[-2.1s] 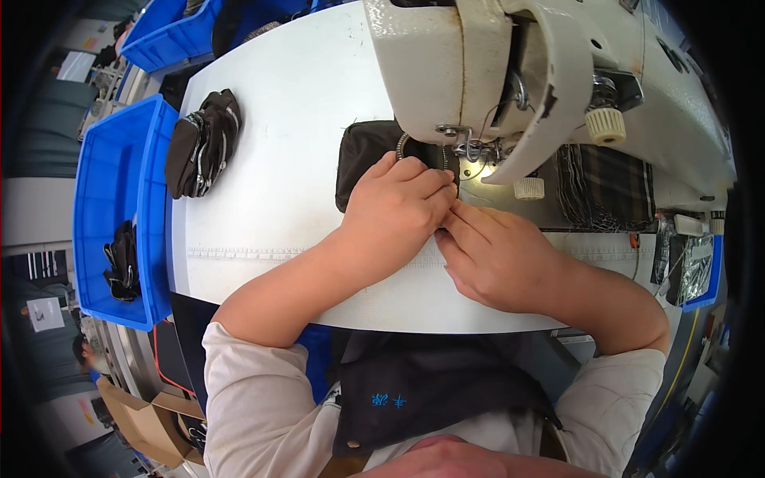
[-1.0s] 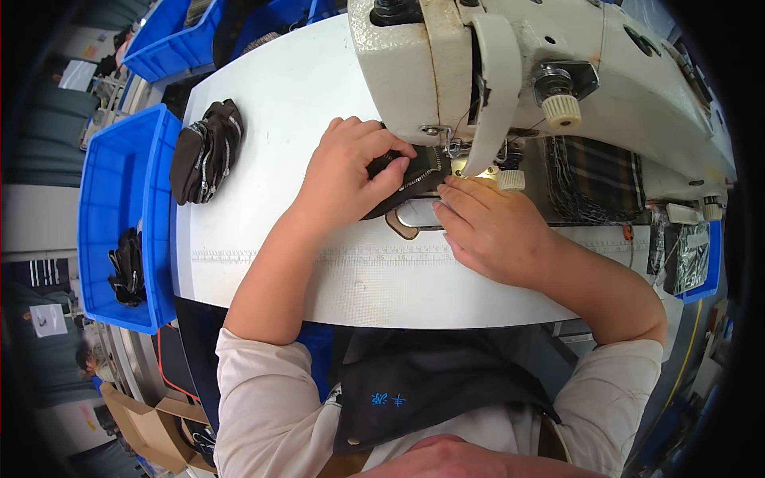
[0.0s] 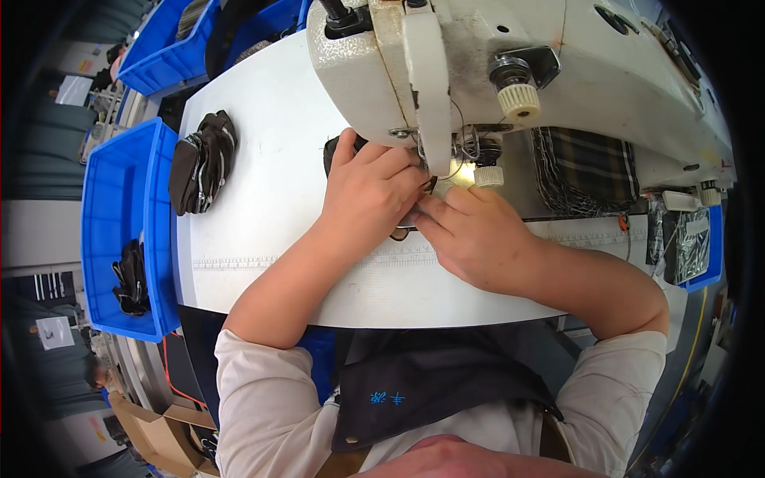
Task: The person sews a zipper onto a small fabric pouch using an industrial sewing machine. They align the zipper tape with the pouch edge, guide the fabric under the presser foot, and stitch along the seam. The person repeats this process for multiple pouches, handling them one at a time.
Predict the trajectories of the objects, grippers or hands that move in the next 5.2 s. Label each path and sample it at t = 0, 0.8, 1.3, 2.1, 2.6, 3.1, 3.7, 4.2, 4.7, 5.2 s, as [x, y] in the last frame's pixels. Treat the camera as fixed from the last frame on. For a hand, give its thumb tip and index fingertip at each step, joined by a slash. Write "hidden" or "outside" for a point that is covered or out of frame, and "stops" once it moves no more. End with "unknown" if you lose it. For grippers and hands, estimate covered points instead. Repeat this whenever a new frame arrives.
dark brown zippered pouch: [373, 161] [374, 164] [371, 165] [360, 159] stops
left hand: [411, 190]/[425, 174] [412, 196]/[424, 184] [418, 199]/[425, 190] [422, 186]/[421, 176] [419, 192]/[425, 178] [419, 191]/[429, 176] [423, 187]/[427, 171] [409, 188]/[424, 170] stops
right hand: [442, 244]/[426, 217] [450, 238]/[434, 213] [447, 240]/[436, 218] [447, 228]/[440, 205] [447, 230]/[438, 201] [447, 229]/[438, 201] [448, 219]/[444, 200] [446, 217]/[448, 202] [447, 221]/[445, 201] [449, 220]/[445, 196]

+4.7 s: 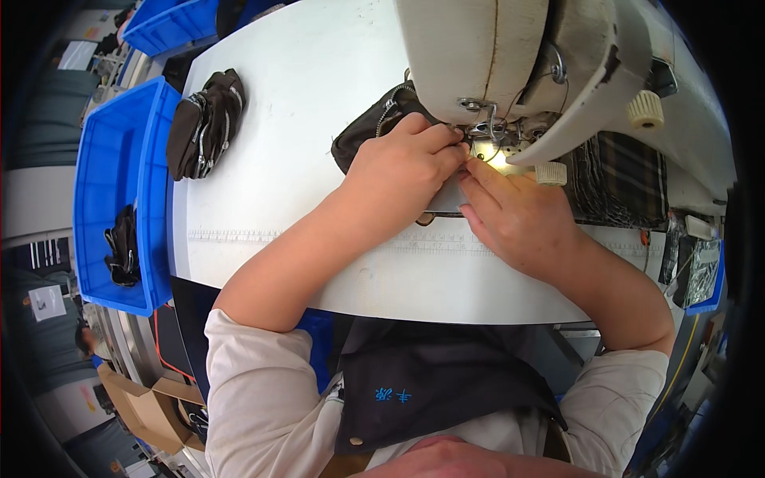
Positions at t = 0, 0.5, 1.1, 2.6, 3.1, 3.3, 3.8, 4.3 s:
dark brown zippered pouch: [380, 125] [383, 125] [386, 127] [388, 128] [399, 155] [402, 165] [418, 184] [424, 181]
left hand: [436, 176]/[458, 149] [441, 169]/[457, 145] [439, 173]/[459, 142] [439, 165]/[459, 145] [398, 222]/[421, 187] [417, 221]/[435, 201] [446, 187]/[462, 160] [448, 185]/[466, 154]
right hand: [474, 209]/[475, 188] [476, 208]/[476, 182] [477, 212]/[465, 186] [493, 191]/[483, 161] [489, 205]/[470, 174] [474, 210]/[464, 186] [475, 221]/[475, 214] [475, 215]/[479, 212]

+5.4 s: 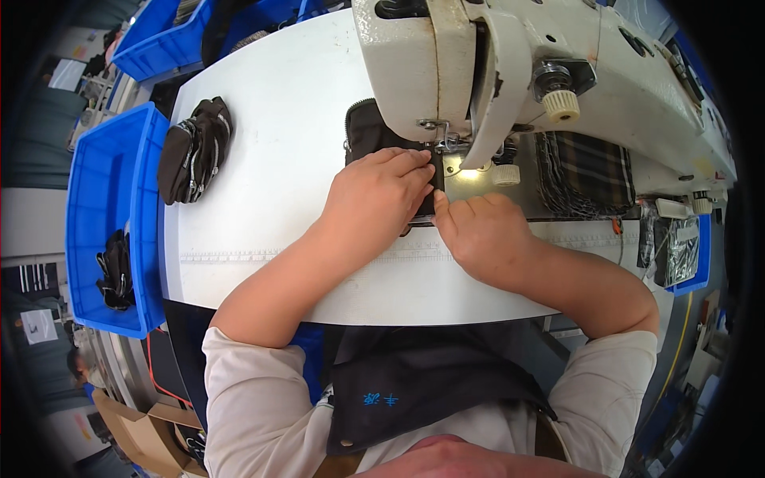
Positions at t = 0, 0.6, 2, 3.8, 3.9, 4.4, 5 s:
dark brown zippered pouch: [388, 143] [391, 124] [122, 271] hidden hidden hidden hidden
dark brown zippered pouch: [174, 163] [174, 163] [174, 163] [322, 244] [318, 248] [356, 289] [395, 336]
plaid fabric panel: [593, 170] [593, 170] [593, 170] [425, 226] [397, 211] [388, 212] [388, 212]
left hand: [422, 185]/[430, 169] [419, 159]/[419, 152] [174, 172]/[180, 180] [321, 232]/[302, 223] [306, 236]/[290, 229] [314, 293]/[296, 239] [374, 342]/[372, 331]
right hand: [448, 215]/[444, 205] [446, 208]/[438, 185] [446, 195]/[443, 178] [432, 257]/[427, 221] [404, 240]/[398, 204] [372, 301]/[376, 299] [387, 339]/[388, 346]

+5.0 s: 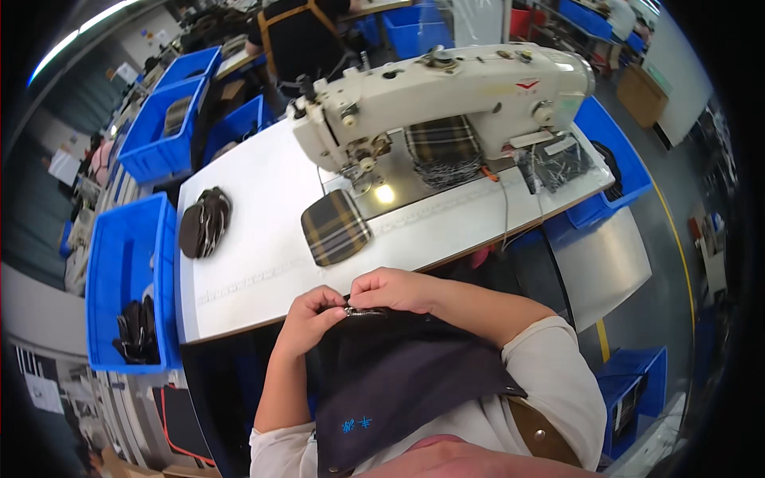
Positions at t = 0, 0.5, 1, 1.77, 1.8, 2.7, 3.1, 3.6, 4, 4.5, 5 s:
dark brown zippered pouch: [368, 323] [361, 315] [382, 324] [349, 304] [350, 304] [303, 260] [326, 250] [330, 252] stops
plaid fabric panel: [335, 227] [335, 227] [335, 227] [335, 227] [335, 227] [336, 230] [362, 255] hidden hidden hidden hidden
left hand: [344, 310]/[343, 307] [353, 315]/[352, 317] [345, 332]/[350, 332] [301, 277]/[326, 277] [312, 277]/[331, 277] [293, 213]/[298, 217] [337, 213]/[337, 214] [342, 214]/[343, 209] [342, 210]/[343, 209] [342, 211]/[340, 207] [341, 208]/[336, 204]
right hand: [352, 303]/[355, 311] [358, 317]/[374, 318] [377, 274]/[396, 286] [372, 306]/[385, 306] [372, 305]/[386, 305] [360, 235]/[351, 218] [368, 247]/[371, 242] [376, 254]/[368, 247] [369, 245]/[361, 238] [377, 254]/[368, 245] [375, 250]/[370, 241]

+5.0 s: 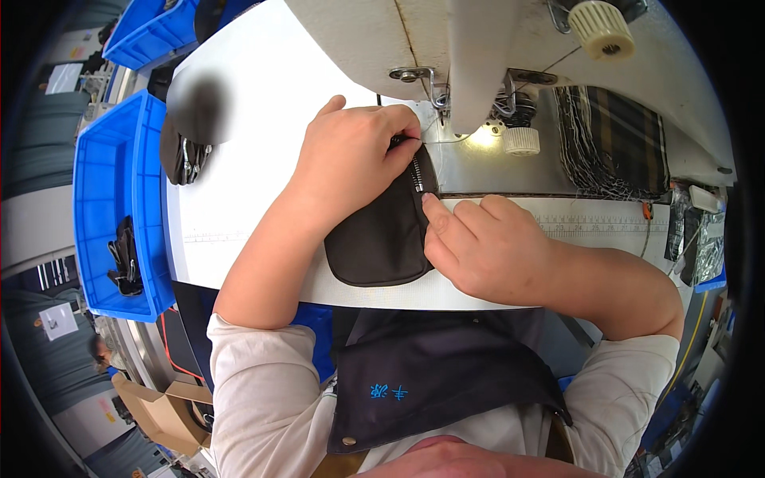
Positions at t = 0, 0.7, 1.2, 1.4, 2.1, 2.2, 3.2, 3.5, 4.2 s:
dark brown zippered pouch: [379, 217] [378, 220] [387, 158] [390, 155] [382, 125] [383, 124] [379, 112] [380, 107] [382, 105]
plaid fabric panel: hidden hidden hidden hidden [434, 176] [434, 174] [438, 148] [439, 140] hidden
left hand: [408, 143]/[400, 134] [407, 144]/[397, 128] [425, 85]/[428, 65] [423, 75]/[431, 60] [410, 179]/[435, 140] [407, 173]/[427, 138] [413, 176]/[430, 138] [410, 169]/[430, 127] [417, 153]/[423, 134]
right hand: [449, 242]/[445, 227] [459, 246]/[451, 231] [472, 185]/[452, 156] [482, 179]/[458, 147] [477, 185]/[470, 169] [474, 188]/[467, 174] [475, 191]/[454, 160] [474, 192]/[449, 158] [466, 194]/[439, 164]

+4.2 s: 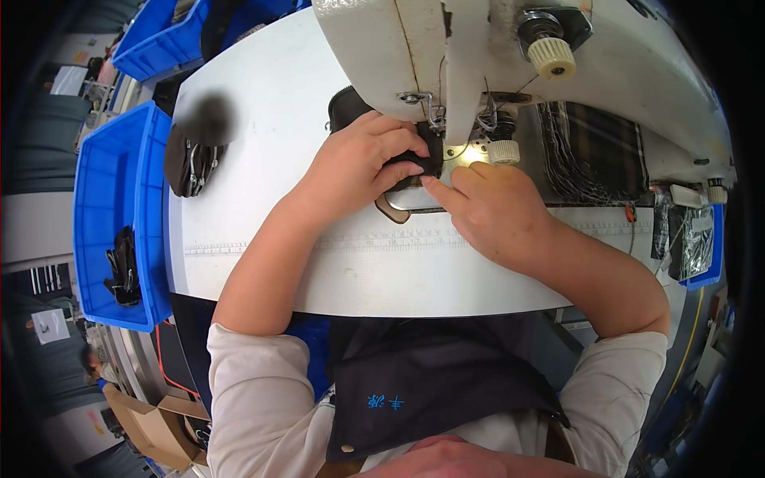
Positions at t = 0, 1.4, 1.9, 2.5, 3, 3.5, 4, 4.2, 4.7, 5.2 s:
dark brown zippered pouch: [380, 127] [372, 112] [370, 112] [366, 110] [364, 109] [361, 110] [362, 114] [363, 112] [364, 130] [363, 126]
left hand: [412, 172]/[417, 154] [423, 154]/[428, 143] [416, 154]/[424, 145] [419, 146]/[424, 139] [414, 145]/[424, 137] [419, 140]/[425, 132] [399, 168]/[409, 141] [398, 161]/[403, 142] [399, 191]/[412, 156] [409, 178]/[431, 150]
right hand: [457, 209]/[432, 182] [459, 195]/[434, 163] [460, 192]/[429, 168] [460, 182]/[437, 165] [462, 184]/[438, 161] [464, 183]/[440, 154] [462, 184]/[443, 153] [463, 184]/[442, 154] [459, 192]/[433, 171] [456, 197]/[435, 173]

